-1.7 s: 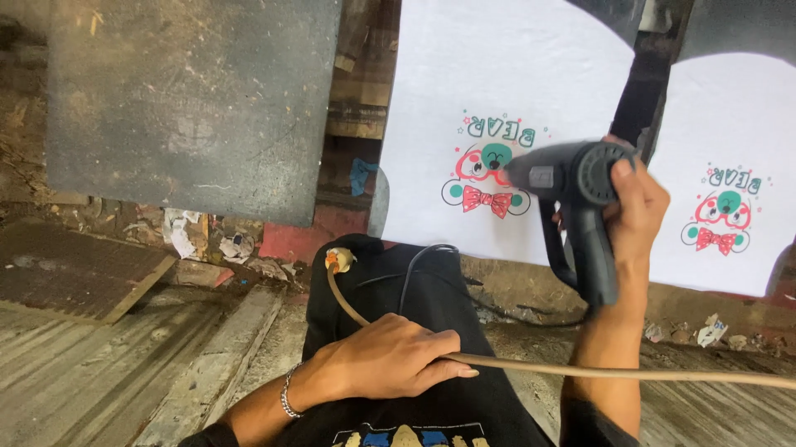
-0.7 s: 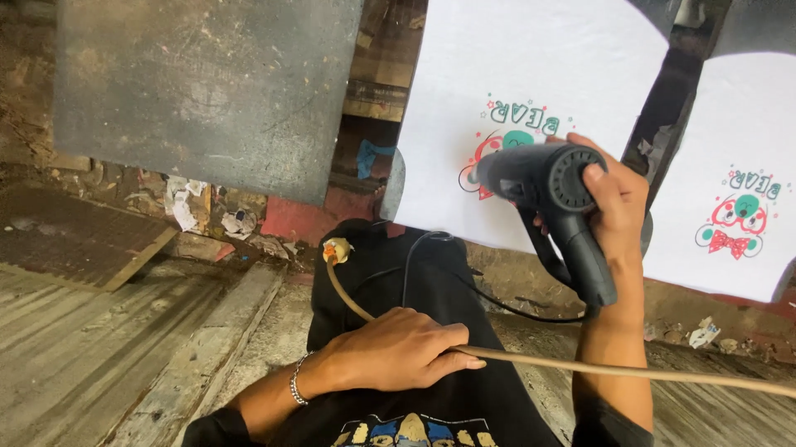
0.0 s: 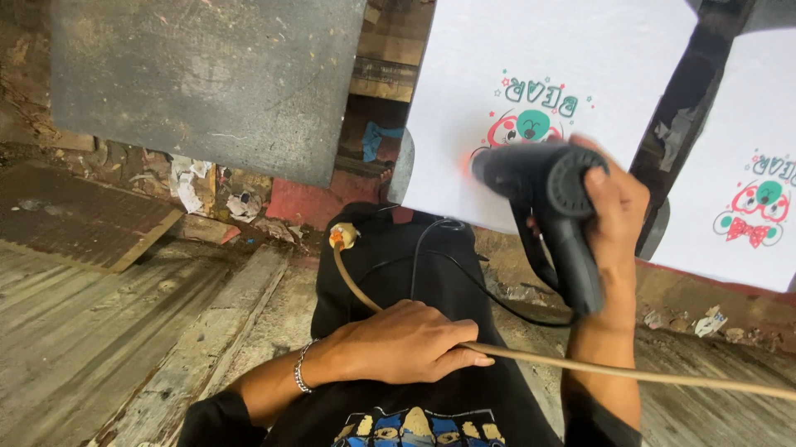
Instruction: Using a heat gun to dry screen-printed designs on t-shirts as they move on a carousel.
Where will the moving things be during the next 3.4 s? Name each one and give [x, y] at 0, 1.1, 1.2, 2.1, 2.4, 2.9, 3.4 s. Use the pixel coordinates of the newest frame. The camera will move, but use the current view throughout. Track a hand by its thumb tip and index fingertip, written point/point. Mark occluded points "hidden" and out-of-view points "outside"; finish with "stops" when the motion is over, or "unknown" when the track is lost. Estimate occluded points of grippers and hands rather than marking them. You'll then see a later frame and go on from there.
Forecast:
black heat gun: [555, 196] [580, 217] [576, 234] [626, 228] [627, 229] [646, 221] [633, 193]
tan extension cord with socket: [510, 354] [531, 349] [532, 345] [519, 342] [518, 340] [524, 335] [527, 334]
left hand: [483, 363]/[444, 353] [475, 354]/[439, 344] [470, 347]/[434, 341] [486, 350]/[442, 337] [487, 347]/[445, 337] [490, 344]/[450, 332] [494, 343]/[453, 333]
right hand: [593, 175]/[575, 146] [612, 191]/[603, 163] [608, 200]/[586, 176] [671, 207]/[652, 182] [680, 208]/[663, 182] [697, 209]/[680, 181] [689, 170]/[666, 142]

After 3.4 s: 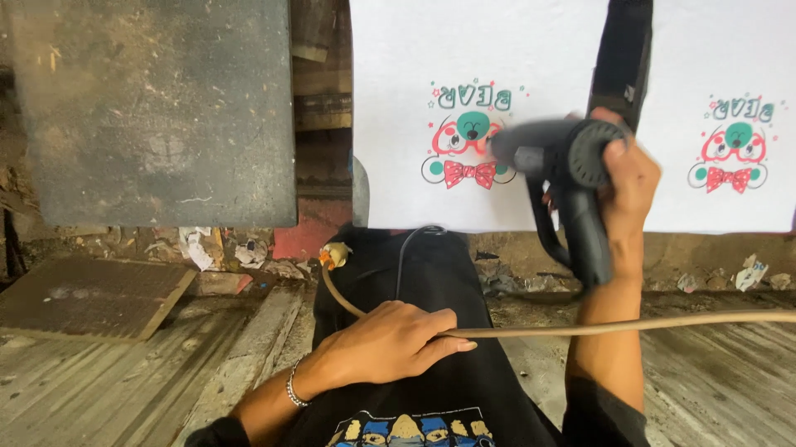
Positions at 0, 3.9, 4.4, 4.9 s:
black heat gun: [572, 174] hidden hidden outside
tan extension cord with socket: [498, 333] outside outside outside
left hand: [466, 347]/[427, 345] outside outside outside

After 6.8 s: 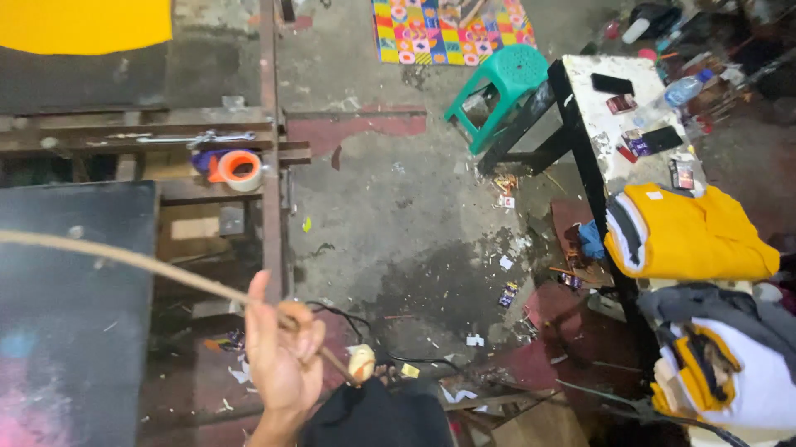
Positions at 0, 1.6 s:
tan extension cord with socket: [187, 278] outside
left hand: [262, 312]/[266, 279] outside
right hand: [672, 363]/[665, 326] outside

